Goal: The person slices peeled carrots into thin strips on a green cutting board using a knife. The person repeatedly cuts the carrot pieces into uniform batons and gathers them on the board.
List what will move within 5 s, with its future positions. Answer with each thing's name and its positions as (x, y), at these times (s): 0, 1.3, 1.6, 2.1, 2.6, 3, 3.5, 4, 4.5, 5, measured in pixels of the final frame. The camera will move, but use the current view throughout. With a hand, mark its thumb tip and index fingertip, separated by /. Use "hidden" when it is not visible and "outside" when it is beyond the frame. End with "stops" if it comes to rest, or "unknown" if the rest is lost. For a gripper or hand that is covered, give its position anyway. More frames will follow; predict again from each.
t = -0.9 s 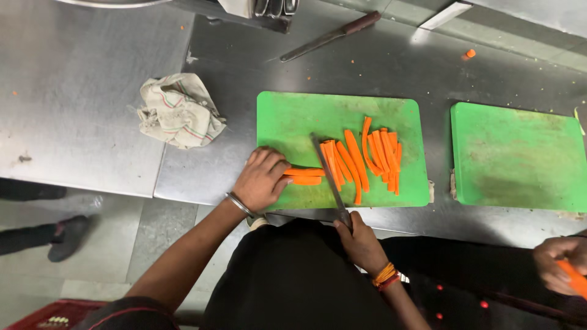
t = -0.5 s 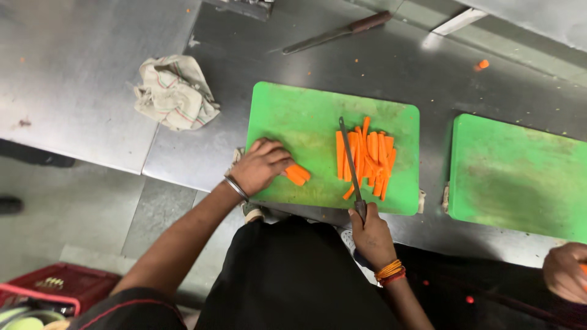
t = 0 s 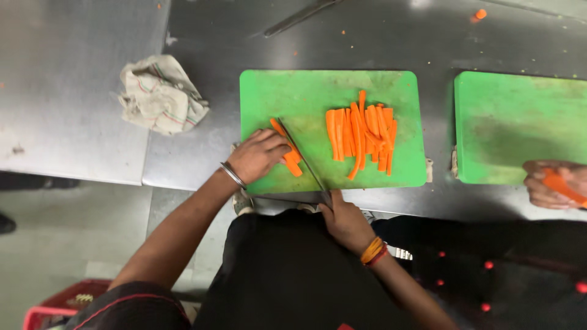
long knife with dark handle: (311, 171) (306, 175) (322, 192) (313, 198) (308, 173) (318, 192) (310, 190) (329, 189) (357, 193) (371, 193)
small bunch of carrot pieces: (287, 151) (297, 161) (298, 163) (303, 165) (307, 163) (308, 162) (309, 159) (307, 166) (308, 126) (292, 122)
few long carrot strips: (334, 135) (334, 135) (334, 135) (334, 135) (334, 135) (334, 135) (334, 135) (334, 135) (334, 135) (331, 174)
left hand: (281, 162)/(288, 151) (279, 160)/(299, 155) (282, 162)/(296, 156) (282, 159)/(296, 156) (281, 155)/(294, 153) (276, 153)/(292, 149) (275, 150)/(288, 146) (301, 176)/(297, 143) (313, 134)/(305, 106) (318, 163)/(333, 161)
right hand: (320, 208)/(330, 196) (308, 220)/(320, 218) (319, 234)/(332, 233) (314, 234)/(328, 229) (308, 215)/(322, 213) (316, 237)/(330, 234) (309, 233)/(320, 229) (316, 231)/(322, 231) (339, 234)/(346, 239) (351, 233)/(357, 238)

